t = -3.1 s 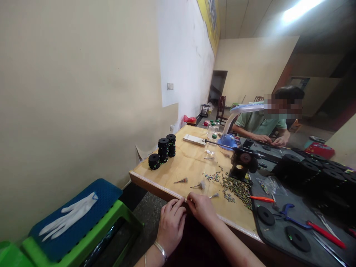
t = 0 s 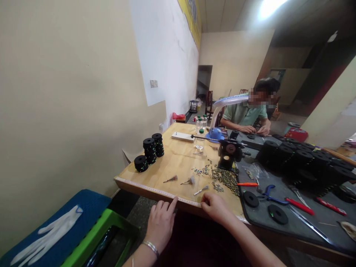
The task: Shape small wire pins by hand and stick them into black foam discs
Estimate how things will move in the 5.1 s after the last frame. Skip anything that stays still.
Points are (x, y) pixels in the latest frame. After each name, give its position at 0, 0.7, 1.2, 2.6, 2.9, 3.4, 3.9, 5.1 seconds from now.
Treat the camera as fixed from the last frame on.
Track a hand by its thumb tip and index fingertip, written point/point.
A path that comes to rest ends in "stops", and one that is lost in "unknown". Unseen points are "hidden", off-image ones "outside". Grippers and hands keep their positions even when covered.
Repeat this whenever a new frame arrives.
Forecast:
thin wire with small beads: (192, 203) (200, 205) (217, 223) (251, 225) (253, 225) (250, 222) stops
left hand: (171, 212)/(177, 197) (195, 211)/(198, 204) (218, 218)/(213, 224) (257, 222)/(245, 225) (260, 223)/(246, 225) (254, 217)/(242, 218) stops
right hand: (204, 203)/(203, 205) (205, 207)/(205, 209) (224, 221)/(218, 225) (257, 237)/(249, 230) (255, 231)/(249, 232) (253, 232)/(251, 241) (255, 233)/(247, 235) (249, 233)/(246, 238)

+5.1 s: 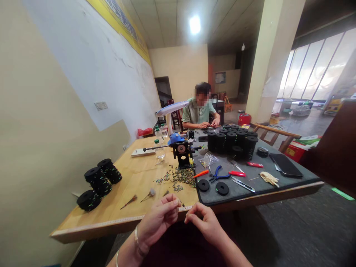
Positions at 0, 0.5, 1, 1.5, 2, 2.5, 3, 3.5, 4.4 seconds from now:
right hand: (188, 214)/(188, 220) (185, 210)/(186, 215) (187, 214)/(188, 220) (185, 211)/(187, 216) (186, 214)/(187, 220) (184, 209)/(186, 215) (185, 210)/(188, 218) (187, 212)/(190, 220) (187, 209)/(184, 208)

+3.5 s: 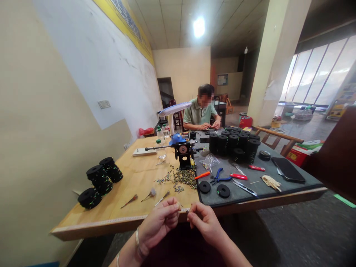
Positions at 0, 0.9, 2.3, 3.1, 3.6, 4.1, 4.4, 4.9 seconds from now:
black foam disc: (224, 191) (224, 191) (224, 191) (224, 191) (224, 191) (220, 193) (196, 204) (170, 203)
thin wire with small beads: (185, 211) (185, 210) (185, 213) (179, 222) (184, 227) hidden hidden hidden
left hand: (180, 206)/(174, 211) (183, 208)/(178, 213) (184, 216)/(178, 223) (180, 221)/(177, 230) (181, 229)/(176, 238) unknown
right hand: (188, 213)/(191, 222) (188, 210)/(185, 209) (193, 208)/(190, 204) (182, 223)/(184, 228) (205, 203)/(204, 201) (220, 191)/(222, 189) (198, 200)/(197, 198) (171, 222)/(172, 227)

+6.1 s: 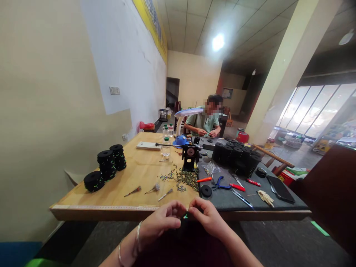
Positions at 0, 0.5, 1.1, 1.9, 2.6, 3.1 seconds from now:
black foam disc: (185, 220) (183, 216) (179, 216) (186, 218) (187, 227) (187, 229)
left hand: (181, 226)/(186, 212) (185, 220)/(181, 213) (182, 218)/(178, 213) (187, 222)/(182, 218) (188, 219)/(184, 222) (188, 224)/(187, 222)
right hand: (189, 208)/(190, 215) (187, 215)/(185, 213) (184, 216)/(180, 212) (189, 222)/(184, 219) (190, 229)/(187, 229) (191, 228)/(189, 227)

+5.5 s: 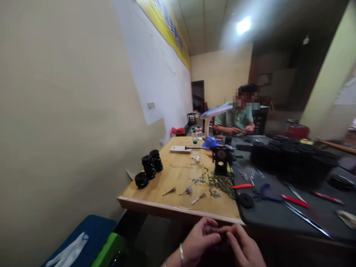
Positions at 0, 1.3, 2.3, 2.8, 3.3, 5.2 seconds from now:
black foam disc: (223, 238) (223, 247) (227, 250) (228, 251) (227, 248) (197, 235)
left hand: (221, 238)/(217, 227) (222, 245)/(223, 229) (231, 247)/(226, 235) (230, 246)/(228, 241) (225, 244)/(222, 242) (192, 231)/(192, 231)
right hand: (225, 236)/(224, 241) (231, 237)/(230, 244) (232, 240)/(230, 245) (230, 237)/(230, 245) (242, 228)/(241, 235) (201, 184)/(201, 184)

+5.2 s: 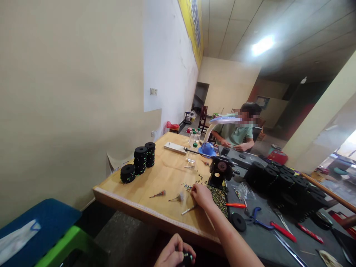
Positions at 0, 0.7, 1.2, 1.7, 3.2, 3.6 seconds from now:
black foam disc: (187, 259) (186, 250) (187, 255) (188, 256) (191, 253) (190, 256)
left hand: (184, 253)/(180, 252) (182, 248)/(179, 250) (190, 253)/(188, 254) (190, 254)/(189, 253) (192, 254)/(192, 247) (192, 256)/(192, 249)
right hand: (194, 192)/(193, 192) (198, 227)/(196, 233) (196, 248)/(193, 252) (195, 249)/(192, 254) (203, 242)/(197, 237) (199, 246)/(199, 251)

